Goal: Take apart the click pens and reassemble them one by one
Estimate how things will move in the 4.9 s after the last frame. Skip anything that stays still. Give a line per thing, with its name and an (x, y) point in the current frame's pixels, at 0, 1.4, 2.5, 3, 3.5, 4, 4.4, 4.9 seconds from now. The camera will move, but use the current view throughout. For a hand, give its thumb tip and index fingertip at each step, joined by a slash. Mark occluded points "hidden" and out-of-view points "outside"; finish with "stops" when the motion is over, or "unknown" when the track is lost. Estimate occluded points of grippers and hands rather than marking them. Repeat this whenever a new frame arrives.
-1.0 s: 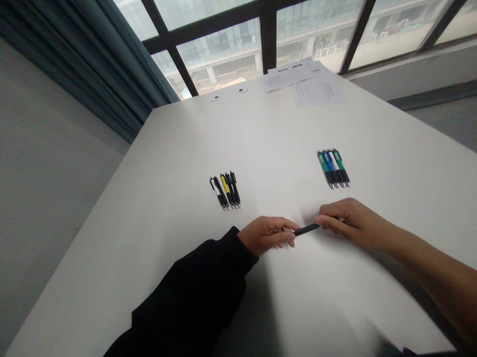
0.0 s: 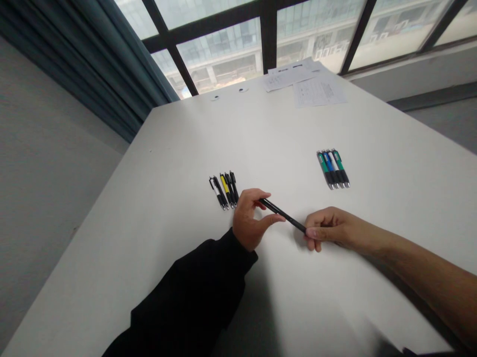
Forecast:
black click pen: (285, 215) (291, 200) (314, 175) (320, 169) stops
left hand: (287, 218)/(271, 198) (270, 196)/(264, 196) (272, 201)/(266, 196) (274, 203)/(269, 201) (274, 203)/(269, 201) (272, 205)/(270, 204) (242, 196)/(230, 188) (240, 196)/(233, 190)
right hand: (304, 233)/(311, 246) (314, 196)/(318, 203) (322, 190)/(328, 200) (322, 187)/(330, 197) (322, 187)/(330, 197) (321, 189)/(328, 197) (321, 189)/(323, 186) (320, 190)/(322, 185)

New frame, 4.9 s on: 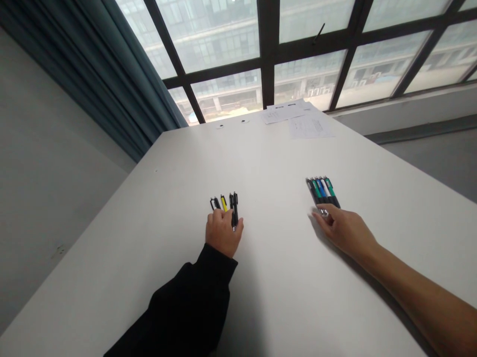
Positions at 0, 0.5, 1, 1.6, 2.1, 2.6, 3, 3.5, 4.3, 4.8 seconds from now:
black click pen: (236, 209) (236, 209) (242, 210) (281, 226) (282, 221) (284, 222) (286, 223) (285, 224) (286, 227) (287, 223)
left hand: (239, 218)/(232, 212) (239, 219)/(234, 212) (240, 219)/(238, 219) (265, 231)/(262, 228) (260, 223)/(257, 220) (260, 222)/(258, 226) (259, 221)/(261, 231) (260, 221)/(260, 239) (260, 221)/(261, 242) (265, 226)/(262, 232)
right hand: (314, 215)/(317, 209) (311, 219)/(311, 218) (309, 224)/(307, 225) (311, 225)/(309, 225) (311, 225)/(311, 220) (312, 219)/(312, 225) (312, 217)/(317, 229) (312, 217)/(320, 233) (312, 218)/(323, 237) (314, 217)/(318, 229)

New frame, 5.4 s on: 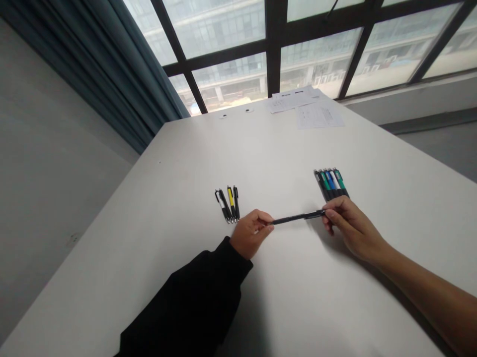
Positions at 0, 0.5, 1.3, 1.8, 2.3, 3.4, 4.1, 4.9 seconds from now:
black click pen: (297, 217) (315, 252) (275, 251) (272, 240) (275, 241) (269, 237) stops
silver pen tip cone: hidden (313, 287) (306, 255) (302, 237) (308, 237) (311, 230) (314, 226) hidden
left hand: (275, 228)/(271, 224) (322, 282)/(310, 260) (301, 244)/(292, 263) (294, 228)/(291, 260) (293, 230)/(301, 255) (289, 227)/(296, 241) (286, 228)/(294, 238) (289, 233)/(298, 231)
right hand: (327, 210)/(326, 213) (321, 217)/(314, 216) (306, 240)/(320, 260) (303, 239)/(303, 253) (306, 241)/(301, 232) (309, 234)/(308, 233) (316, 228)/(312, 229) (309, 236)/(305, 239)

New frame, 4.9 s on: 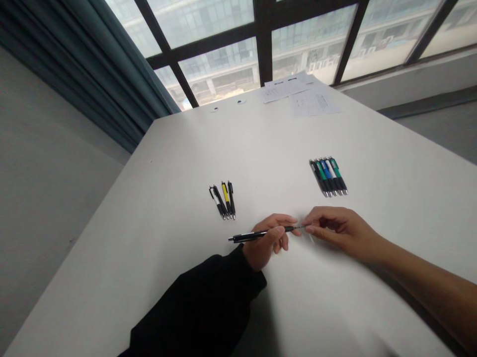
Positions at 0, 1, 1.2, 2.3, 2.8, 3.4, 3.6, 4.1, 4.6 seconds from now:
black click pen: (262, 234) (253, 232) (253, 232) (261, 239) (264, 242) (254, 233) (254, 233) (265, 233) (275, 228)
small metal spring: (301, 227) (317, 226) (312, 222) (309, 219) stops
thin ink refill: (300, 227) (294, 224) (294, 224) (303, 233) (308, 237) (308, 223) stops
left hand: (286, 227)/(295, 224) (285, 224)/(283, 229) (285, 223)/(284, 229) (296, 234)/(295, 236) (300, 240)/(299, 240) (286, 226)/(287, 228) (287, 226)/(286, 228) (295, 229)/(287, 230) (310, 243)/(298, 230)
right hand: (306, 229)/(302, 232) (322, 224)/(324, 224) (319, 223)/(320, 226) (316, 226)/(314, 224) (319, 239)/(325, 244) (326, 224)/(331, 229) (326, 222)/(329, 227) (316, 241)/(311, 232) (306, 240)/(309, 241)

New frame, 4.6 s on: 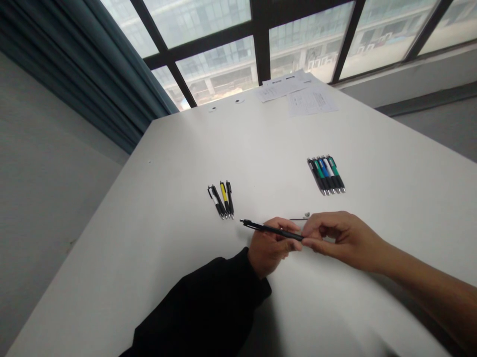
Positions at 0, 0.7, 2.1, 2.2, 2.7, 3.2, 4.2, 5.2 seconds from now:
black click pen: (272, 230) (301, 230) (302, 224) (302, 223) (304, 226) (305, 229) (279, 234) (297, 263)
thin ink refill: (300, 219) (300, 219) (300, 219) (300, 219) (300, 219) (300, 219) (306, 225) (332, 206)
left hand: (308, 246)/(296, 231) (289, 235)/(286, 230) (282, 226)/(277, 225) (281, 226)/(278, 226) (280, 225)/(277, 226) (292, 240)/(289, 229) (282, 223)/(286, 227) (306, 268)/(307, 262)
right hand: (304, 242)/(307, 243) (331, 234)/(334, 234) (331, 224)/(336, 229) (331, 224)/(336, 228) (329, 222)/(337, 227) (331, 231)/(335, 234) (327, 230)/(328, 234) (372, 233)/(346, 213)

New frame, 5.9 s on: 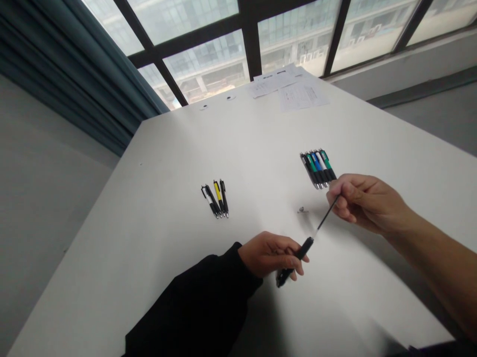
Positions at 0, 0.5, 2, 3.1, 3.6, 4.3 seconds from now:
small metal spring: (303, 212) (303, 212) (303, 212) (312, 210) stops
thin ink refill: (327, 213) (324, 218) (308, 230) (309, 227) (312, 229) (314, 230)
left hand: (304, 266)/(308, 265) (304, 268)/(311, 266) (306, 258)/(302, 253) (304, 255)/(302, 256) stops
right hand: (341, 187)/(332, 195) (330, 191)/(324, 197) (308, 233)/(314, 235) (316, 216)/(334, 222) (315, 214)/(331, 225) (314, 215)/(331, 227)

